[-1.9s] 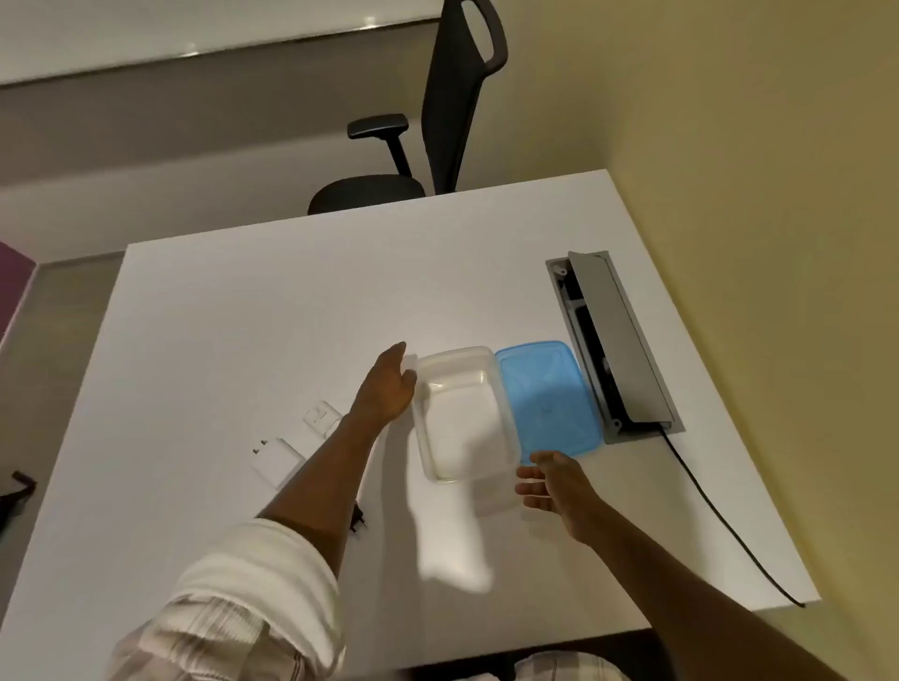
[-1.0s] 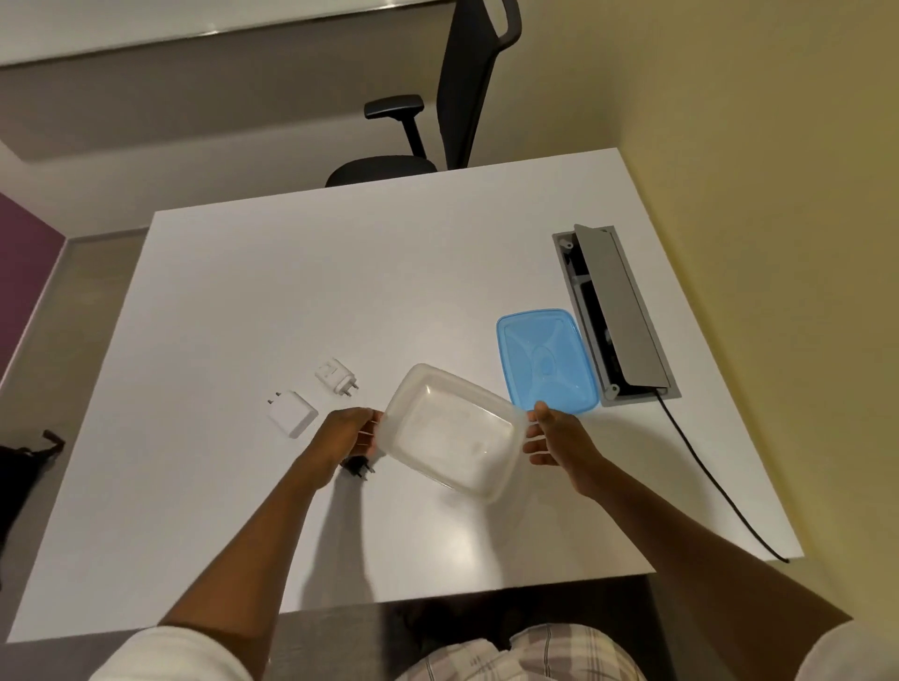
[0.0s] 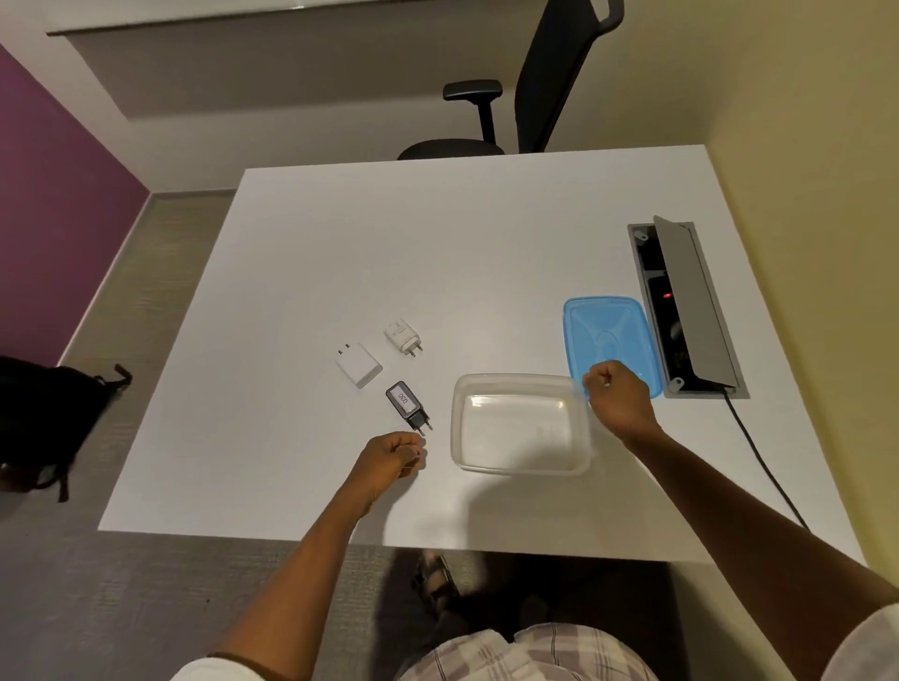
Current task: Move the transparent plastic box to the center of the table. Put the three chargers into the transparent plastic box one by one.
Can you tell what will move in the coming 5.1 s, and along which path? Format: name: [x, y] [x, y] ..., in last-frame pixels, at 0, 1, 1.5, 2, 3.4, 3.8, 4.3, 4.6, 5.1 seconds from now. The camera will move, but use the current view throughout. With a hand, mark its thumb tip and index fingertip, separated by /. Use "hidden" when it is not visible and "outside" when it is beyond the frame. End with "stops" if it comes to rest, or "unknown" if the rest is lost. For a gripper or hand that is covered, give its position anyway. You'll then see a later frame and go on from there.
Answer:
black charger with white label: [407, 404] [392, 394] [389, 400] [393, 408] [477, 422] [475, 426] [474, 426] stops
left hand: [408, 452]/[420, 444] [377, 449]/[349, 418] stops
right hand: [589, 373]/[588, 385] [393, 411]/[402, 385] [379, 422]/[382, 405] [392, 430]/[395, 396] [461, 444]/[481, 411] [485, 424]/[483, 415] [486, 425]/[491, 402] [487, 419]/[492, 398] [480, 409]/[483, 384]

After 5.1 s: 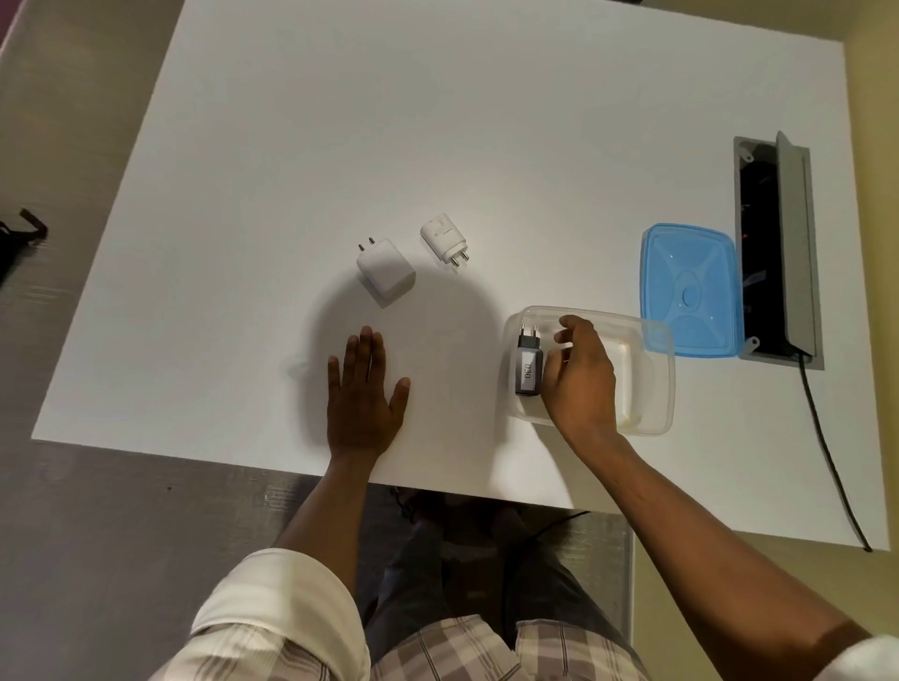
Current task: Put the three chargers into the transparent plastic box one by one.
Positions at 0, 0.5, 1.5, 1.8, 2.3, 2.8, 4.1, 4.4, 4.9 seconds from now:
large square white charger: [385, 270] [385, 270] [392, 318] [432, 329] [559, 357] [561, 371] hidden [560, 376] [560, 376]
small white charger: [444, 239] [444, 239] [444, 239] [444, 239] [444, 239] [444, 239] [444, 239] [440, 245] [453, 263]
left hand: [401, 380]/[370, 338] [376, 369]/[341, 332] [376, 369]/[342, 331] [378, 369]/[343, 332] [425, 367]/[394, 326] stops
right hand: [556, 352]/[563, 321] [423, 295]/[422, 247] [388, 348]/[393, 290] [412, 361]/[434, 296] [536, 385]/[576, 325] [539, 396]/[572, 347] [475, 264]/[473, 234] [470, 255]/[430, 238] [458, 274]/[477, 246]

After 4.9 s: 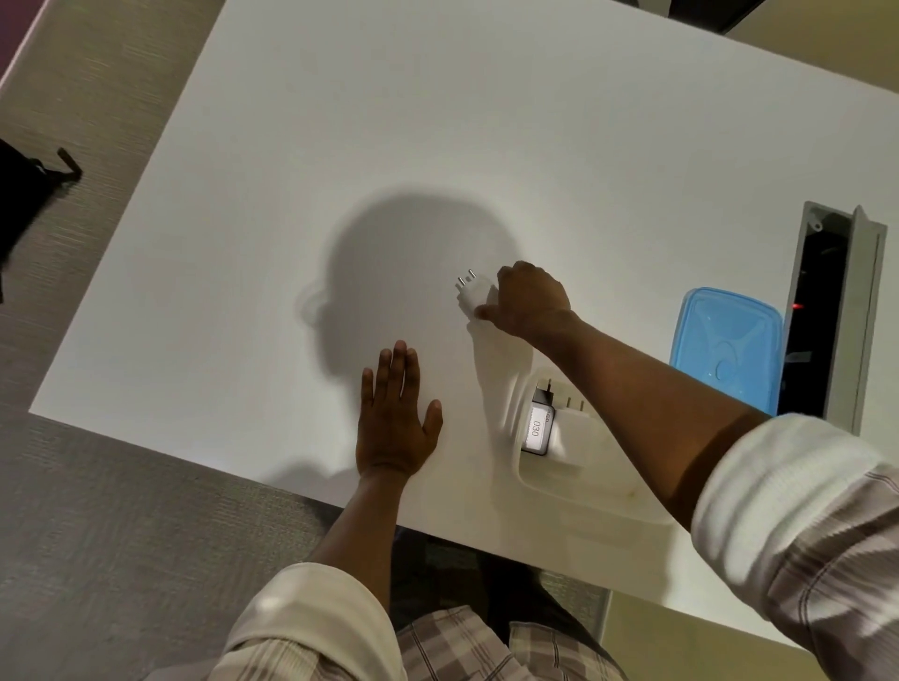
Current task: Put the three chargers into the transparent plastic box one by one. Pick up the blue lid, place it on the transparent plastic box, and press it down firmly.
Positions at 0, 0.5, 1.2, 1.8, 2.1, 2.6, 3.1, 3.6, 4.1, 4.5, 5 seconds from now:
blue plastic lid: [726, 352] [726, 352] [726, 352] [726, 352] [726, 352] [726, 352] [726, 352] [726, 352] [719, 366] [754, 331] [723, 335]
small white charger: [478, 295] [478, 302] [625, 411] [605, 439] [604, 439] [608, 444] stops
left hand: [430, 402]/[404, 354] [429, 401]/[403, 354] [453, 407]/[442, 358] [482, 414]/[466, 362] [481, 414]/[466, 362] [477, 413]/[465, 362] [532, 313]/[532, 324] [712, 302]/[688, 315] [766, 292]/[705, 307] [780, 254]/[735, 264] [705, 252]/[676, 263]
right hand: [480, 312]/[505, 283] [478, 327]/[482, 280] [602, 439]/[645, 395] [589, 465]/[622, 419] [591, 464]/[621, 419] [613, 452]/[638, 417] [754, 420]/[757, 406] [772, 461]/[770, 450] [771, 438]/[757, 434] [833, 408]/[814, 407] [812, 427]/[798, 433]

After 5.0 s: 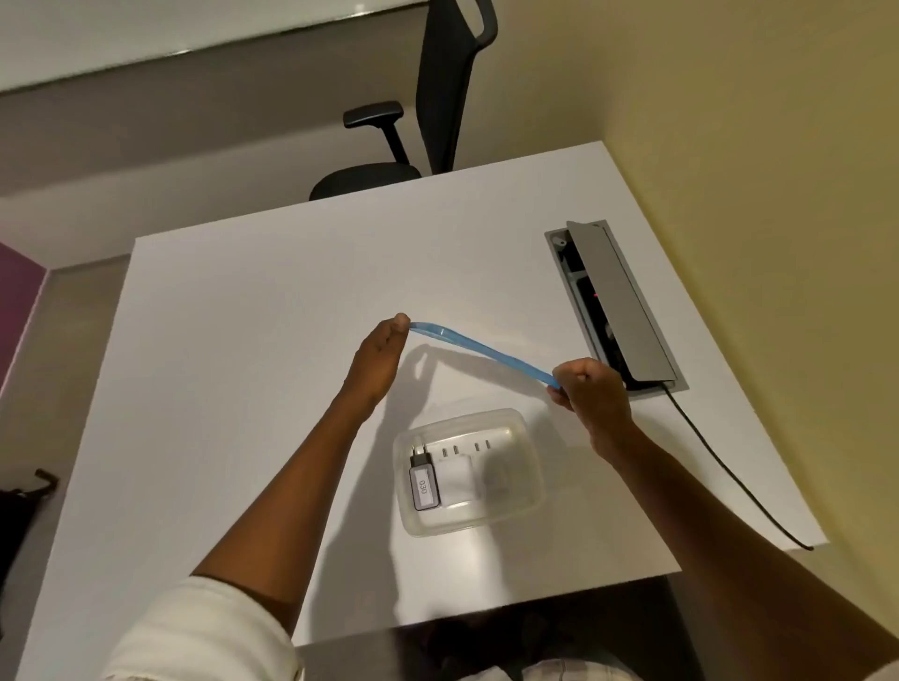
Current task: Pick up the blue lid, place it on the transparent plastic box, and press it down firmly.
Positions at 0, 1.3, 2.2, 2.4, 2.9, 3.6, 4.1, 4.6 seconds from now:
blue plastic lid: [485, 351] [465, 468] [468, 470] stops
left hand: [400, 319]/[412, 328] [413, 489]/[399, 458] [422, 503]/[407, 475] [422, 502]/[405, 466] [420, 507]/[407, 477] [396, 436]/[404, 438] [396, 435]/[402, 439] [465, 469]/[428, 422]
right hand: [556, 380]/[552, 389] [528, 488]/[530, 453] [538, 490]/[545, 487] [538, 490]/[546, 488] [537, 489]/[545, 488] [507, 411]/[515, 416] [508, 410]/[516, 413] [481, 459]/[498, 411]

